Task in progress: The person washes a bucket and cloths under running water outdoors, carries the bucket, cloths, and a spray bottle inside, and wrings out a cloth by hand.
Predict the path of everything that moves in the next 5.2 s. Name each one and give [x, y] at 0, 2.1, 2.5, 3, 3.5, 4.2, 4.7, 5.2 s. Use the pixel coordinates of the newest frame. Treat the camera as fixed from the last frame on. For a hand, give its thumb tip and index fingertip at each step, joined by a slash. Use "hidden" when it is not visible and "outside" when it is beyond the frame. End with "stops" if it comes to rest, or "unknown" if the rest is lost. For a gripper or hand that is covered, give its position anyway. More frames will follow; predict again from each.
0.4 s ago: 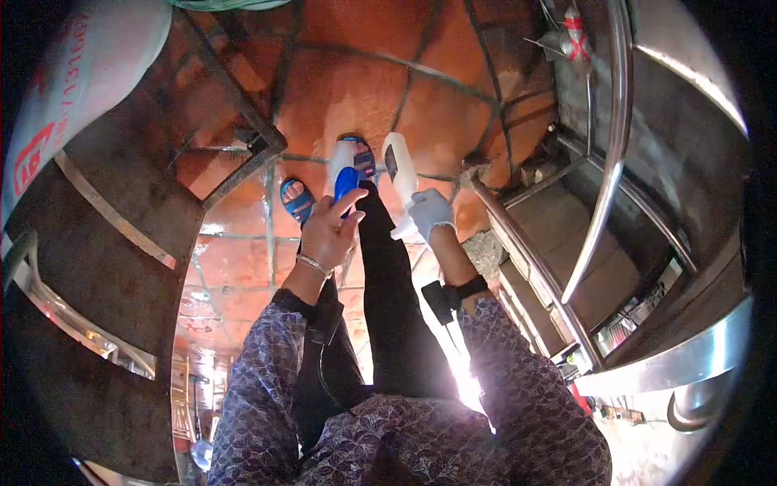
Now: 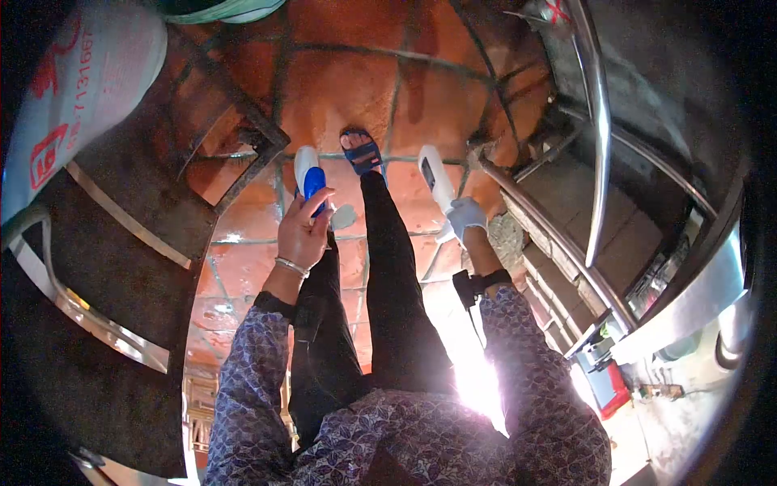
white spray bottle with blue top: [310, 177] [468, 217] [510, 195] stops
grey cloth: hidden [401, 267] [396, 266] [431, 303] [389, 326] [389, 403] [482, 432] [500, 413]
left hand: [329, 208]/[331, 189] [436, 274]/[438, 264] [431, 266]/[431, 257] [416, 301]/[424, 295] [329, 453]/[333, 427] [373, 390]/[359, 382] [485, 427]/[498, 424] [501, 398]/[507, 393]
right hand: [450, 210]/[452, 202] [499, 226]/[497, 217] [511, 215]/[515, 207] [446, 277]/[441, 258] [405, 337]/[396, 314] [391, 421]/[395, 395] [488, 439]/[484, 427] [514, 419]/[514, 412]

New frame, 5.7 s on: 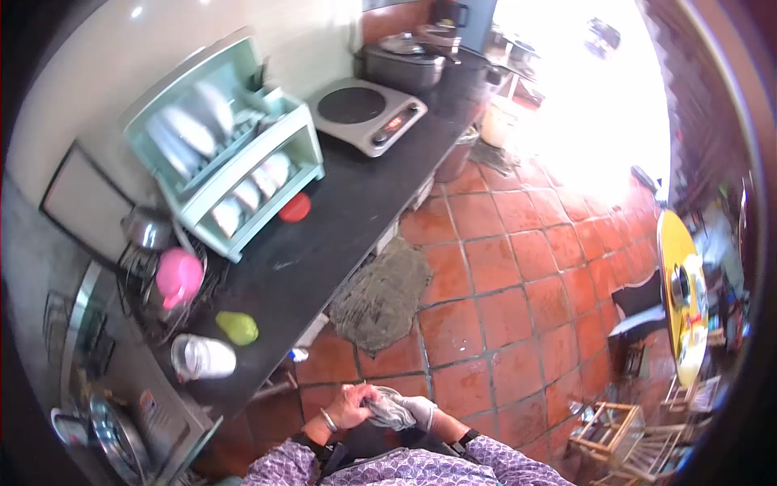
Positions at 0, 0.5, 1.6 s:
grey cloth: [388, 408] [501, 327] [575, 223]
left hand: [372, 406]/[376, 396] [466, 366]/[459, 360] [574, 227]/[577, 225]
right hand: [396, 394]/[389, 401] [508, 328]/[497, 328] [569, 231]/[566, 232]

